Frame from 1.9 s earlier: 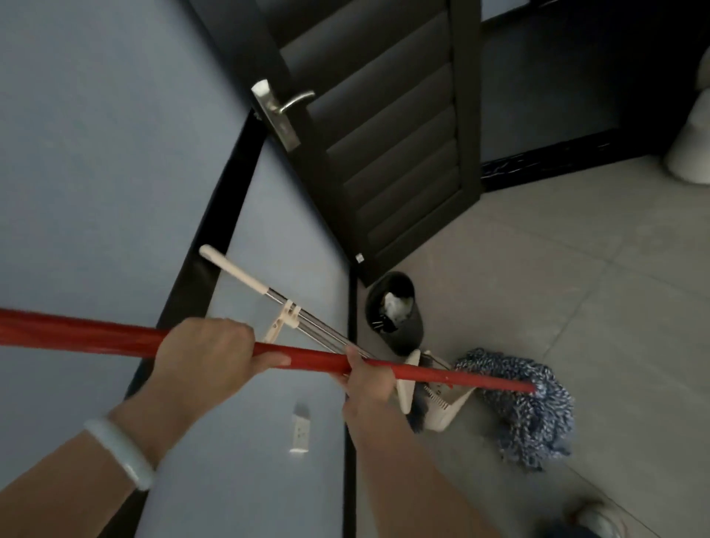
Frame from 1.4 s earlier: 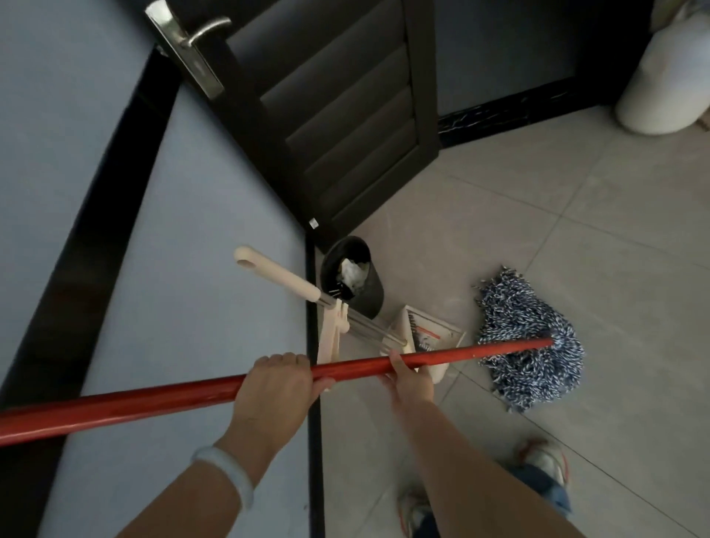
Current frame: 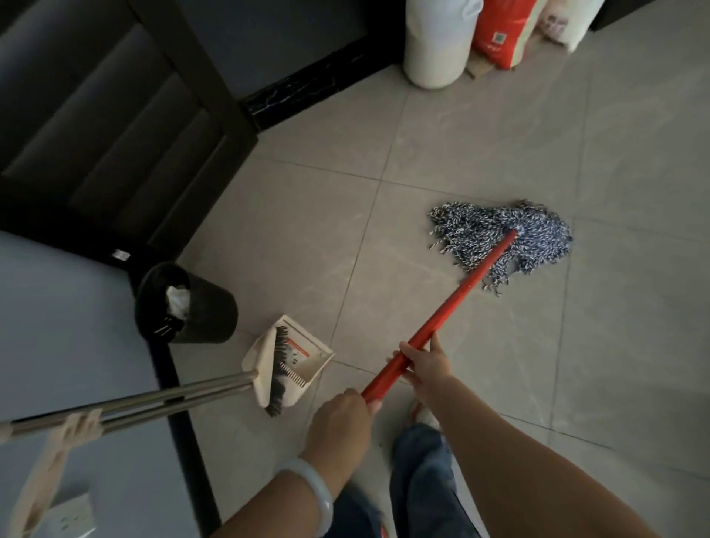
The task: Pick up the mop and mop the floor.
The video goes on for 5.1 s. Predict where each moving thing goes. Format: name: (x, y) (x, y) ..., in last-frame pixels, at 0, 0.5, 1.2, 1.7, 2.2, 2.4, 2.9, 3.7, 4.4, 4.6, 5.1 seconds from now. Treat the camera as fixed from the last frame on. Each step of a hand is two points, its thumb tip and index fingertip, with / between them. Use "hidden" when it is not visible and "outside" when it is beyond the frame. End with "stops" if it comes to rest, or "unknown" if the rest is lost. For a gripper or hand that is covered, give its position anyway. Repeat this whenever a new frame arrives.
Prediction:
red-handled string mop: (458, 296) (535, 184) (529, 145) (603, 91) (621, 39) (644, 7) outside outside outside outside outside
left hand: (382, 393)/(363, 402) (447, 266)/(422, 277) (472, 189)/(478, 166) (547, 131)/(558, 108) (561, 73)/(574, 54) (601, 36)/(608, 21) outside outside outside outside outside
right hand: (397, 348)/(431, 331) (456, 238)/(494, 225) (479, 185)/(509, 184) (545, 136)/(575, 134) (556, 84)/(581, 85) (598, 46)/(625, 46) (556, 10)/(584, 12) outside outside outside outside

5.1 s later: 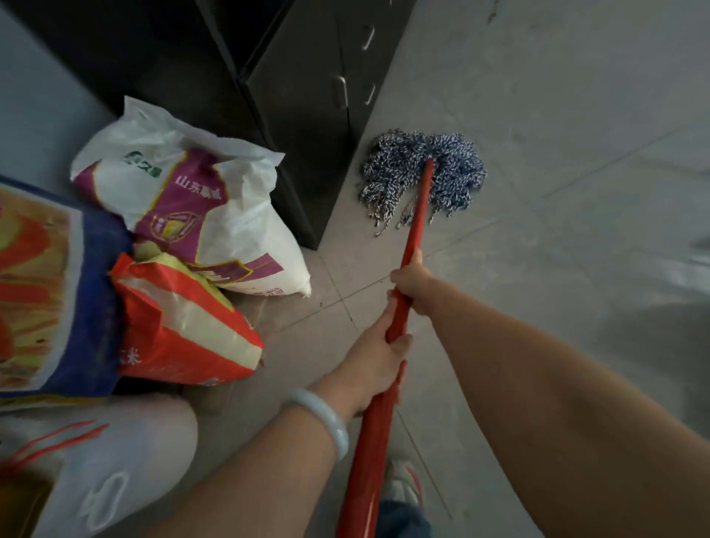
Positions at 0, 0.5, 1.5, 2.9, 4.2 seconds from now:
red-handled string mop: (417, 227) (437, 275) (503, 380) (673, 276) outside
left hand: (411, 333)/(401, 288) (388, 412)/(393, 354) outside/(436, 454) (666, 424)/(653, 354) outside
right hand: (391, 275)/(415, 250) (391, 337)/(428, 306) (440, 416)/(470, 386) (595, 336)/(612, 306) outside/(522, 522)

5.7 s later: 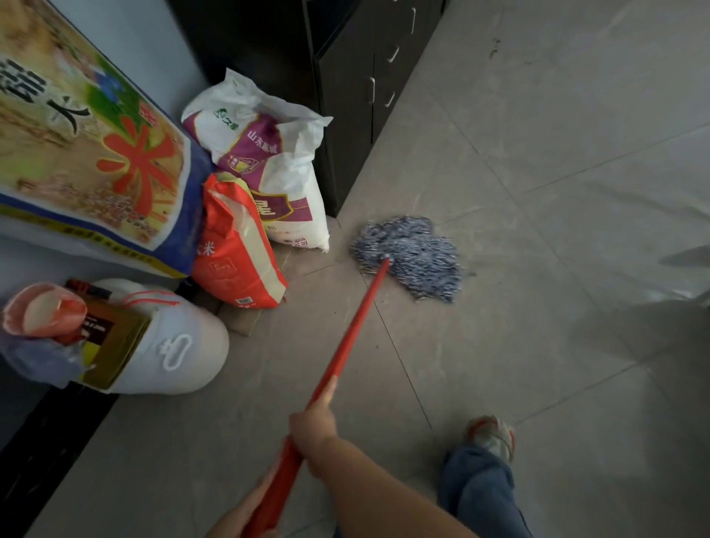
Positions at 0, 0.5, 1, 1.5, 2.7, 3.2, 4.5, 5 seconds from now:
red-handled string mop: (345, 347) (419, 393) (557, 520) (363, 493) (500, 418) (442, 242) (495, 97) (561, 109)
right hand: (296, 414)/(340, 375) (377, 459)/(409, 411) outside/(527, 529) outside/(341, 491) (449, 473)/(483, 433) (409, 289)/(434, 267) (472, 141)/(484, 129) (528, 152)/(549, 142)

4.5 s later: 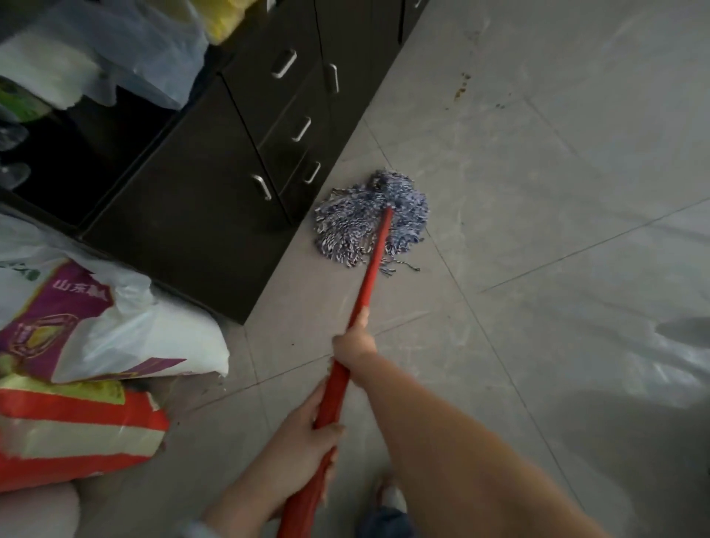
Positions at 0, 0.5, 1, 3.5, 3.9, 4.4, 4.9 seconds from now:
red-handled string mop: (367, 285) (472, 305) (304, 351) (312, 134) (313, 148) (220, 251) (195, 264)
left hand: (343, 429)/(345, 369) (413, 447)/(421, 387) outside/(226, 483) (295, 196)/(287, 167) (290, 224)/(282, 200) (150, 392)/(162, 338) (116, 404)/(130, 348)
right hand: (338, 343)/(369, 306) (424, 361)/(464, 334) (249, 426)/(304, 374) (293, 192)/(315, 171) (292, 207)/(319, 184) (190, 319)/(221, 282) (172, 332)/(209, 296)

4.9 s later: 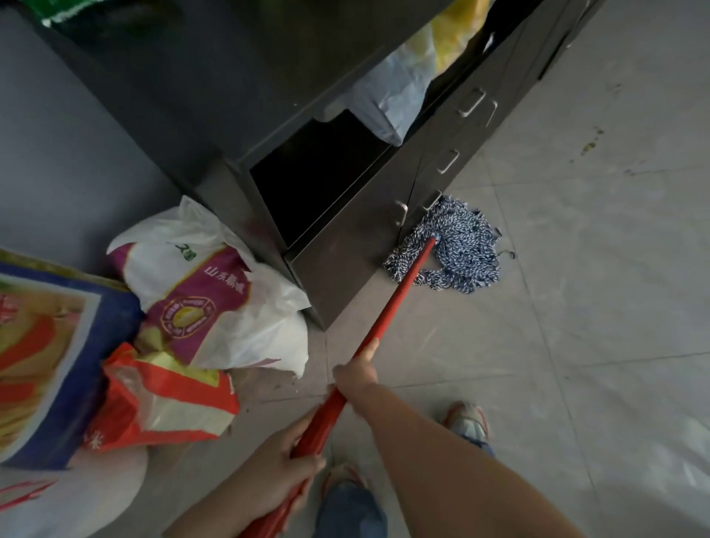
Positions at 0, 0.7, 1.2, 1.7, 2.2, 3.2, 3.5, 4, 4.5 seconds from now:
red-handled string mop: (387, 314) (582, 184) (647, 154) (602, 93) (695, 105) outside outside (640, 66) outside
left hand: (329, 462)/(338, 399) (572, 253)/(563, 219) (629, 207)/(617, 186) (595, 144)/(589, 119) (660, 133)/(661, 121) outside outside (638, 104)/(632, 84) outside
right hand: (339, 369)/(370, 336) (534, 227)/(559, 215) (587, 198)/(612, 190) (552, 136)/(574, 129) (631, 142)/(649, 142) outside (683, 133)/(702, 132) (588, 106)/(606, 102) outside

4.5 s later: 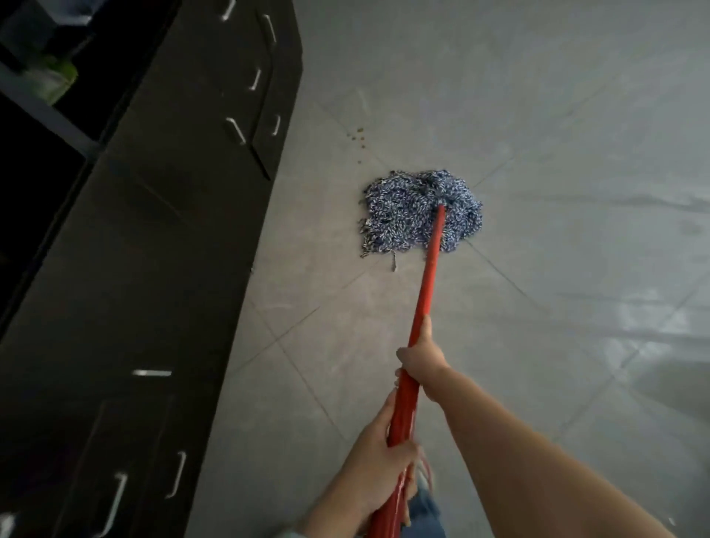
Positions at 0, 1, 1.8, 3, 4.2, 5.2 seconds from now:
red-handled string mop: (427, 288) (324, 186) (299, 98) (310, 80) (340, 18) outside
left hand: (421, 439)/(407, 376) (324, 286)/(310, 241) (309, 160)/(295, 136) (316, 137)/(303, 114) (348, 63)/(336, 44) outside
right hand: (405, 354)/(428, 311) (314, 248)/(332, 216) (293, 158)/(307, 135) (299, 139)/(315, 118) (326, 75)/(336, 62) outside

